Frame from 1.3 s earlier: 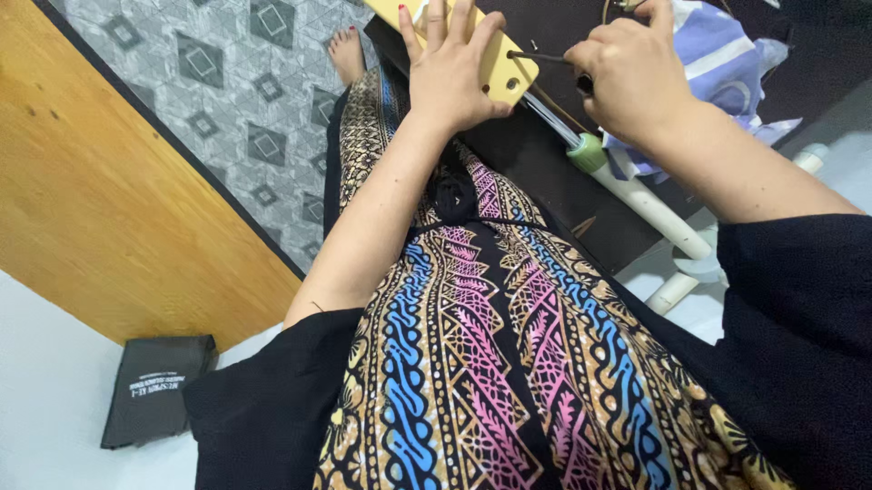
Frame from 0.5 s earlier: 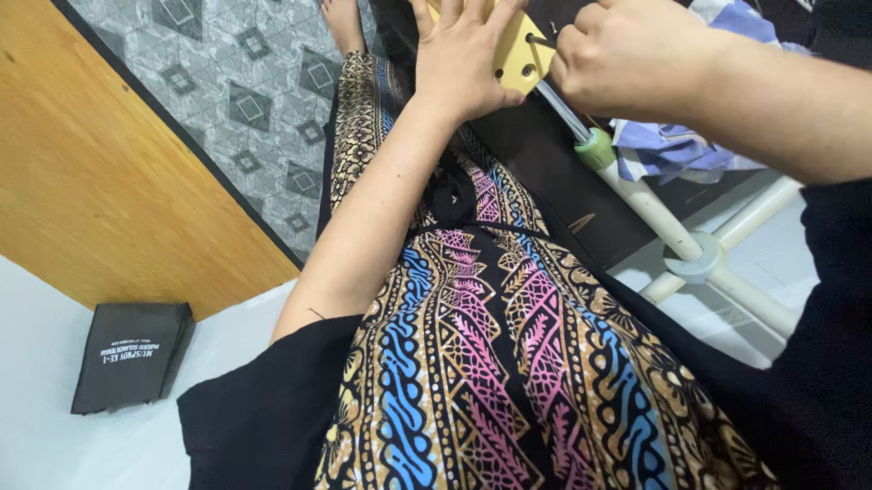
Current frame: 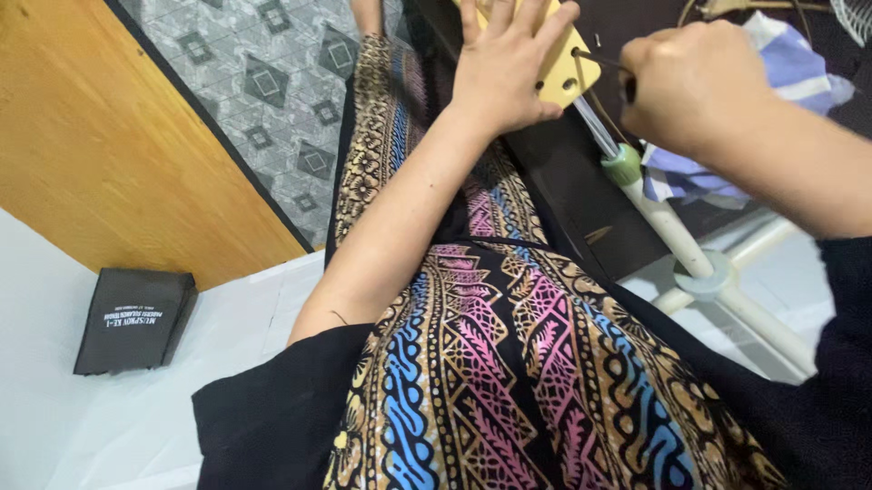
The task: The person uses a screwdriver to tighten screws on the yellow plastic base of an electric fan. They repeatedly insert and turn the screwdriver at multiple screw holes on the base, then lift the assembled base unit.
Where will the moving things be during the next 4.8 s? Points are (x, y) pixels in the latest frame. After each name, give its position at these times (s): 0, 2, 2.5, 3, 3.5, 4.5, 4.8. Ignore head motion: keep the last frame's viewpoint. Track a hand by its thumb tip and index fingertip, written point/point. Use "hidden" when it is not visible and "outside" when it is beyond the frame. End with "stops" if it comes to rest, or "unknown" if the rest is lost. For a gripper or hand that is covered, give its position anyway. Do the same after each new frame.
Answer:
black T-handle screwdriver: (616, 67) hidden hidden (569, 82) (559, 98) (584, 78) (568, 87)
standing fan with yellow housing: (564, 65) hidden hidden (525, 47) (540, 37) (549, 50) (529, 19)

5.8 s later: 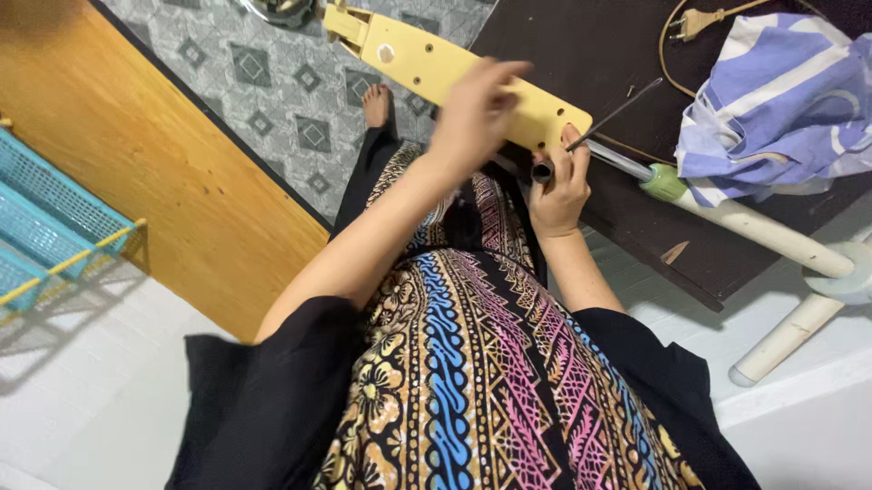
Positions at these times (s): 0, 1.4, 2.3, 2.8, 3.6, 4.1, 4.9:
black T-handle screwdriver: (575, 144) (497, 126) (494, 130) (492, 127) (470, 127) (478, 122) (481, 121)
standing fan with yellow housing: (529, 114) (524, 146) (525, 144) (529, 141) (521, 147) stops
left hand: (513, 95)/(521, 68) (431, 104)/(437, 101) (433, 99)/(444, 91) (431, 105)/(439, 98) (427, 110)/(430, 99) (424, 97)/(426, 94) (425, 101)/(433, 85)
right hand: (542, 155)/(552, 146) (491, 113)/(504, 112) (481, 115)/(499, 109) (481, 111)/(498, 111) (458, 120)/(469, 116) (459, 115)/(469, 115) (474, 119)/(475, 121)

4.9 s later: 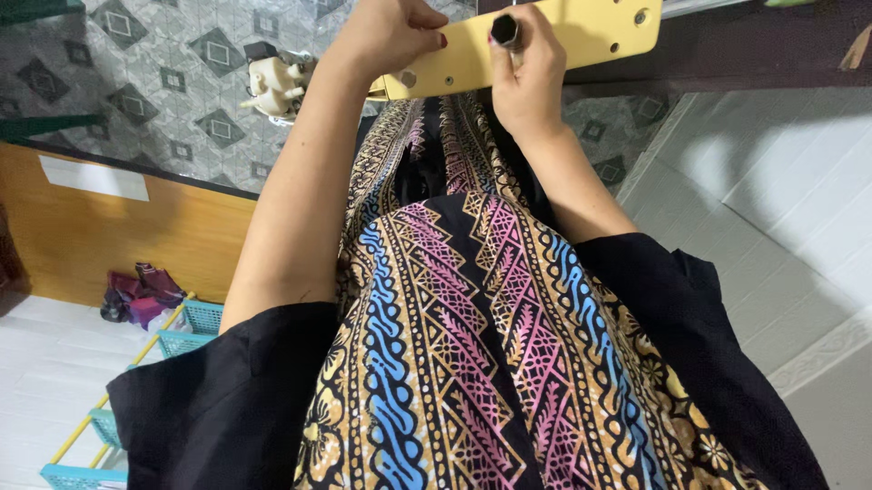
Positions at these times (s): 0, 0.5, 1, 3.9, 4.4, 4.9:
black T-handle screwdriver: (505, 29) (503, 27) (536, 46) (443, 18) (437, 16) (429, 14)
standing fan with yellow housing: (570, 33) (565, 34) (531, 39) (495, 56) (477, 52) (476, 55)
left hand: (436, 45)/(439, 22) (433, 44)/(434, 17) (438, 39)/(439, 14) (455, 38)/(448, 4) (449, 25)/(434, 5) (431, 30)/(432, 19)
right hand: (496, 30)/(497, 32) (497, 37)/(504, 34) (512, 39)/(536, 53) outside/(464, 7) unknown

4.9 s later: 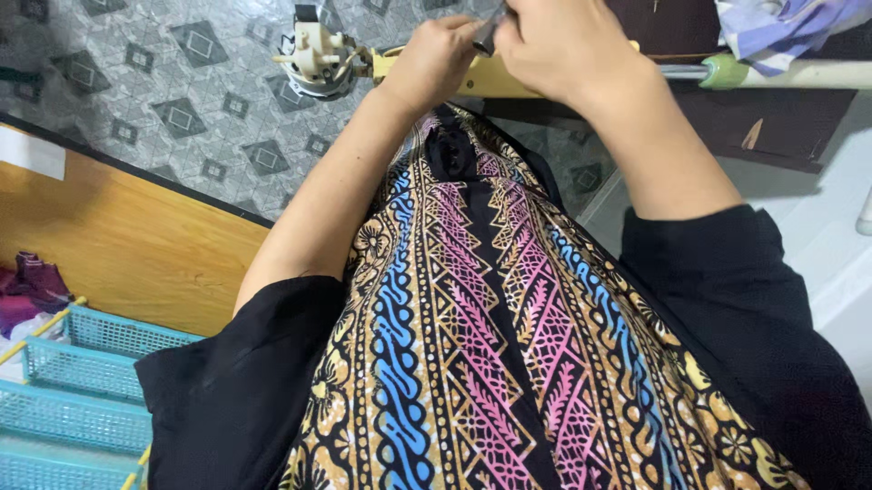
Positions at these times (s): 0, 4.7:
standing fan with yellow housing: (507, 79) (587, 61)
left hand: (473, 48)/(476, 39) (495, 28)/outside

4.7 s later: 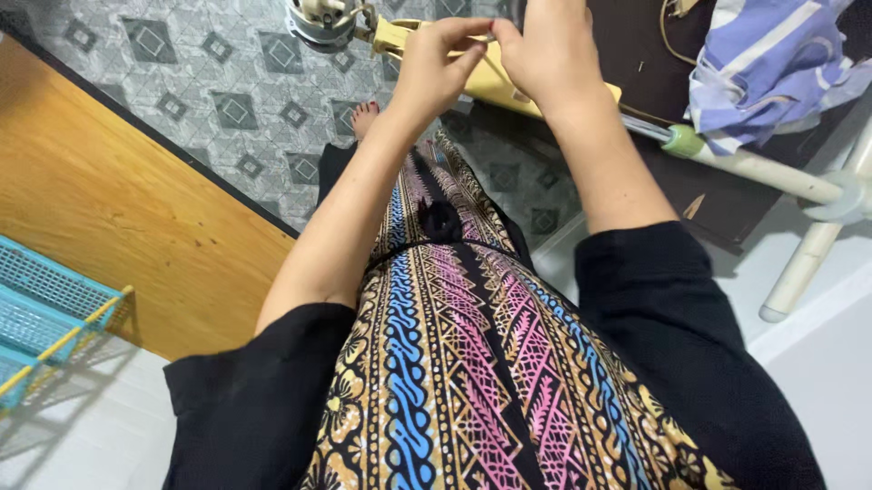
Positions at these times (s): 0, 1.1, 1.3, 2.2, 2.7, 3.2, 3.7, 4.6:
black T-handle screwdriver: hidden (530, 27) (533, 44) (510, 14) (478, 47) (468, 76) (508, 74) (491, 86)
standing fan with yellow housing: (518, 90) (518, 90) (518, 90) (518, 90) (518, 90) (514, 110) (516, 102) (504, 107)
left hand: (482, 46)/(488, 16) (514, 28)/outside (517, 85)/(532, 9) (516, 1)/outside (489, 13)/outside (433, 82)/(452, 33) (434, 88)/(446, 54) (434, 89)/(458, 48)

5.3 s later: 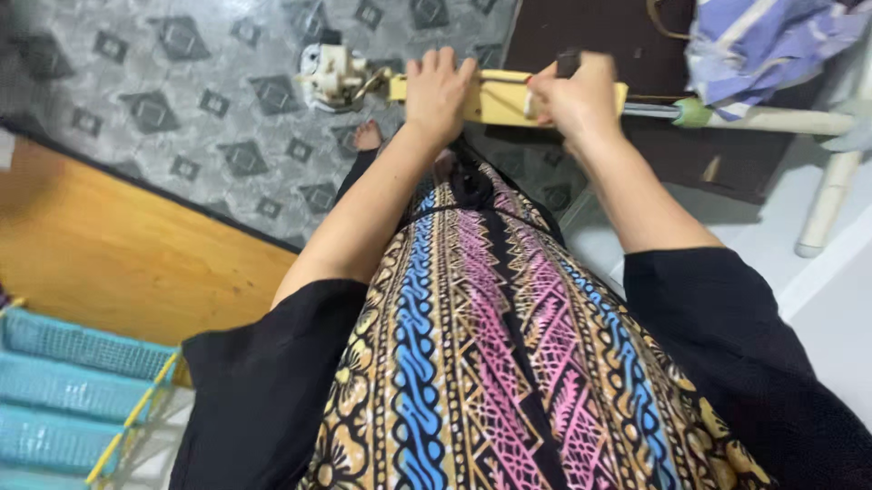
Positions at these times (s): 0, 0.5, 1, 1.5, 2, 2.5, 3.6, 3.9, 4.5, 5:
black T-handle screwdriver: (548, 75) (530, 87) (534, 82) (488, 61) (502, 66) (523, 74) (529, 82) (530, 84) (544, 93) (543, 91)
standing fan with yellow housing: (525, 101) (518, 100) (522, 98) (535, 98) (535, 102) (520, 102) (563, 101) (520, 102) (518, 97) (520, 104)
left hand: (452, 104)/(467, 70) (449, 99)/(461, 64) (449, 101)/(463, 60) (449, 96)/(463, 62) (445, 102)/(464, 62) (448, 100)/(468, 61) (449, 102)/(470, 66) (454, 89)/(467, 65) (448, 101)/(466, 51) (458, 117)/(478, 62)
right hand: (532, 81)/(538, 86) (524, 90)/(529, 89) (522, 90)/(533, 81) (511, 64)/(509, 54) (519, 66)/(516, 57) (520, 75)/(529, 73) (489, 73)/(497, 63) (520, 70)/(528, 72) (558, 104)/(556, 98) (560, 92)/(555, 92)

